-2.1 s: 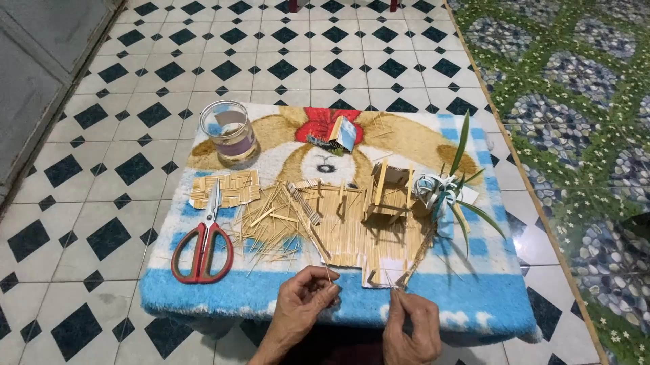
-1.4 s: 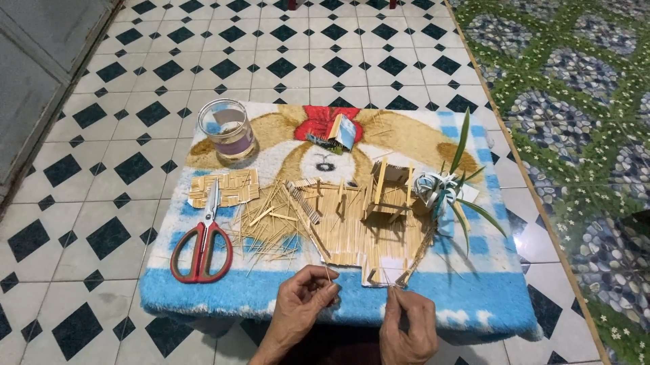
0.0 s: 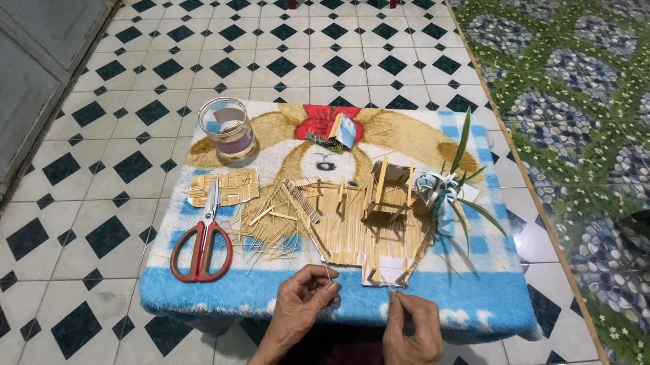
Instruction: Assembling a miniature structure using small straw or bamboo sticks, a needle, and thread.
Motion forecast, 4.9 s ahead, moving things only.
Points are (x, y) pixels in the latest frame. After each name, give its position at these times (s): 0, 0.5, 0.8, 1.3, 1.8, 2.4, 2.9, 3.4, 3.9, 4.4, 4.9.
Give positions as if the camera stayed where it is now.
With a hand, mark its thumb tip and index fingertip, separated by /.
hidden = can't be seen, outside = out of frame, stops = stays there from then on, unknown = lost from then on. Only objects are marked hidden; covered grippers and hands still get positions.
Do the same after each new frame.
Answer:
thin bamboo stick: (387, 285) (381, 294) (378, 299) (372, 308) (372, 307) (370, 298) (356, 310) (372, 295) (390, 277) (387, 272) (386, 271)
thin bamboo stick: (329, 276) (329, 275) (328, 275) (328, 275) (327, 276) (345, 295) (347, 288) (336, 273) stops
left hand: (337, 291)/(337, 276) (336, 291)/(337, 276) (336, 291)/(336, 276) (336, 291)/(336, 276) (337, 292)/(337, 277) (348, 313)/(355, 292) (351, 301)/(349, 298) (341, 286)/(343, 263) stops
right hand: (393, 301)/(398, 299) (398, 314)/(398, 316) (387, 313)/(387, 316) (386, 306)/(387, 305) (385, 304)/(385, 305) (396, 308)/(395, 303) (367, 324)/(367, 322) (402, 315)/(404, 318) (395, 297)/(397, 300) (392, 291)/(395, 296) (390, 291)/(393, 298)

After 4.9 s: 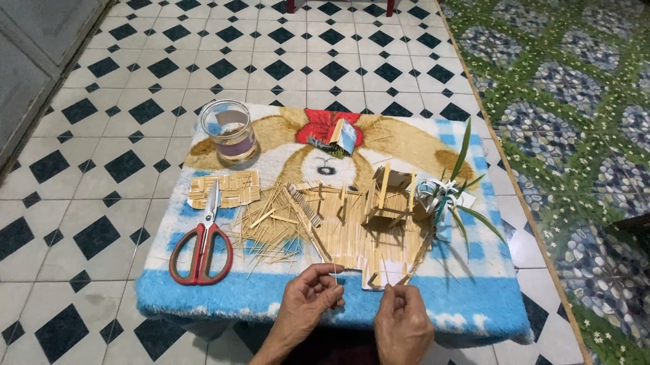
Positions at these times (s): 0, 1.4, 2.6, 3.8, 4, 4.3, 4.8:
thin bamboo stick: (336, 276) (359, 305) hidden (373, 309) (373, 308) (367, 313) (366, 311)
left hand: (341, 292)/(341, 270) (364, 313)/(358, 307) (342, 294)/(343, 277) (344, 295)/(344, 280) (343, 295)/(344, 280) (356, 312)/(356, 291) (357, 307)/(357, 309)
right hand: (390, 293)/(392, 300) (367, 340)/(370, 328) (394, 314)/(394, 313) (390, 307)/(389, 305) (389, 308)/(390, 307) (392, 315)/(391, 311) (374, 326)/(376, 322)

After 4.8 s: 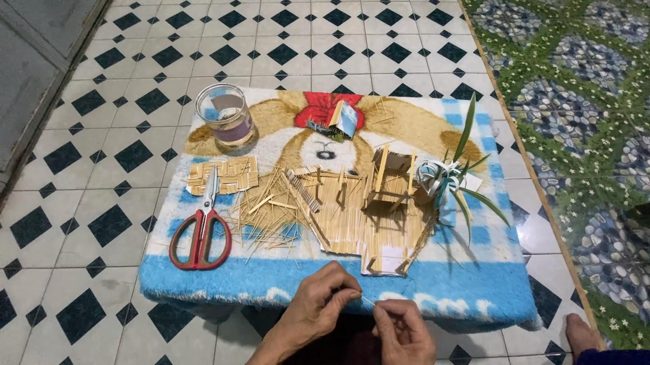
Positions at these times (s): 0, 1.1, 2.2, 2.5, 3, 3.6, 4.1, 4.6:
thin bamboo stick: (367, 299) (393, 275) (386, 261) (386, 261) (390, 272) (385, 266) stops
left hand: (356, 294)/(356, 296) (350, 284)/(350, 258) stops
right hand: (376, 313)/(378, 310) (400, 294)/(401, 298) (388, 280)/(391, 285) (386, 280)/(390, 286) (394, 290)/(398, 289) (386, 287)/(393, 283) (387, 284)/(390, 283) (392, 285)/(394, 283)

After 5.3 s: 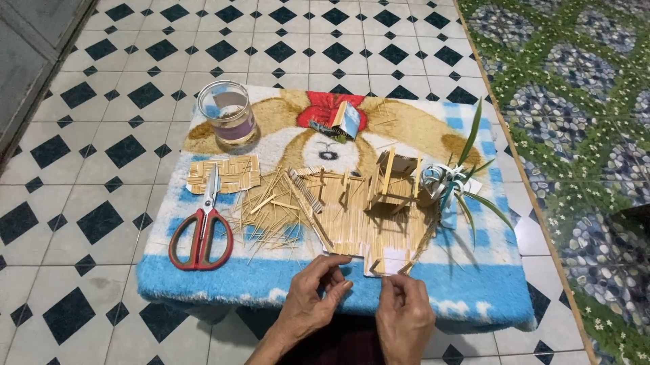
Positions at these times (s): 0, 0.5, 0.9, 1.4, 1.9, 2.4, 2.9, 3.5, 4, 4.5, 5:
right hand: (386, 285)/(390, 284) (390, 286)/(393, 285) (388, 282)/(392, 284) (388, 283)/(390, 286) (389, 290)/(392, 279) (379, 281)/(393, 266) (379, 281)/(389, 265) (389, 291)/(394, 275) (384, 294)/(385, 282) (383, 292)/(385, 277) (386, 293)/(386, 276)

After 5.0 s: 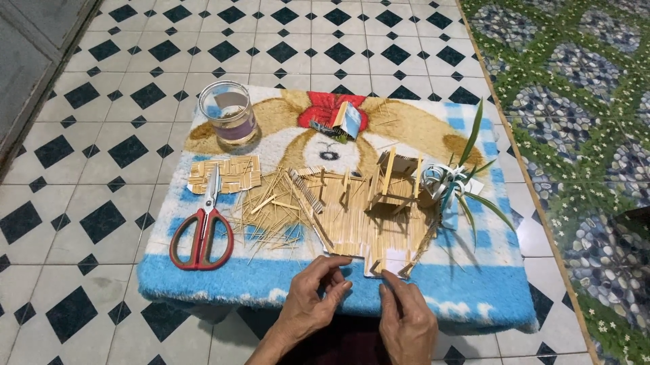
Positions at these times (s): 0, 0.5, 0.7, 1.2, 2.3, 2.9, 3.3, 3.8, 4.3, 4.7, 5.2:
thin bamboo stick: hidden hidden hidden hidden (341, 292) (337, 295) (339, 296) (369, 285) (395, 276) (393, 269) (390, 269)
short bamboo stick piece: hidden hidden hidden hidden hidden hidden hidden (328, 280) (316, 259) stops
left hand: (351, 287)/(353, 264) (314, 268)/(313, 256) (288, 247)/(281, 224) (277, 238)/(277, 232) (331, 292)/(328, 301) (333, 294)/(328, 302) (327, 294)/(331, 300) (311, 287)/(328, 277) (313, 264)/(317, 266) stops
right hand: (386, 293)/(386, 277) (388, 296)/(392, 285) (386, 295)/(390, 284) (381, 296)/(384, 284) (346, 295)/(349, 290) (352, 307)/(352, 311) (355, 308)/(354, 311) (379, 317)/(380, 322) (404, 296)/(406, 297) (397, 289)/(399, 291) (397, 290)/(399, 291)

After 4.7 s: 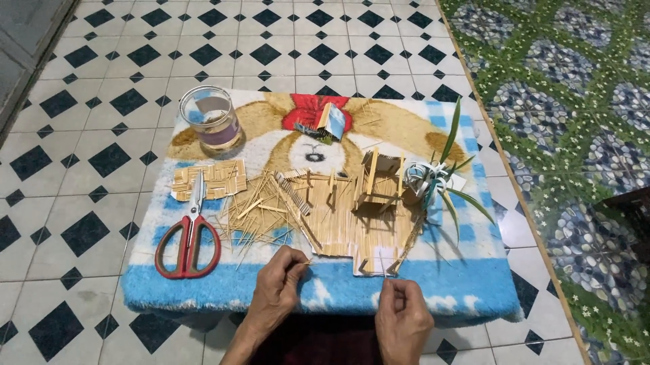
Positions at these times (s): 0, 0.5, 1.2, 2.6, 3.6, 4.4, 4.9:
thin bamboo stick: (383, 267) (380, 267) (303, 270) (311, 289) hidden hidden hidden
left hand: (305, 267)/(307, 269) (307, 267)/(307, 267) (261, 256)/(265, 251) (310, 294)/(311, 287) (233, 242)/(235, 231) (259, 204)/(242, 198) (248, 199)/(245, 203)
right hand: (388, 287)/(389, 288) (387, 288)/(389, 289) (314, 286)/(315, 288) (321, 306)/(321, 306) (321, 287)/(324, 279) (324, 284)/(326, 280) (324, 291)/(327, 286)

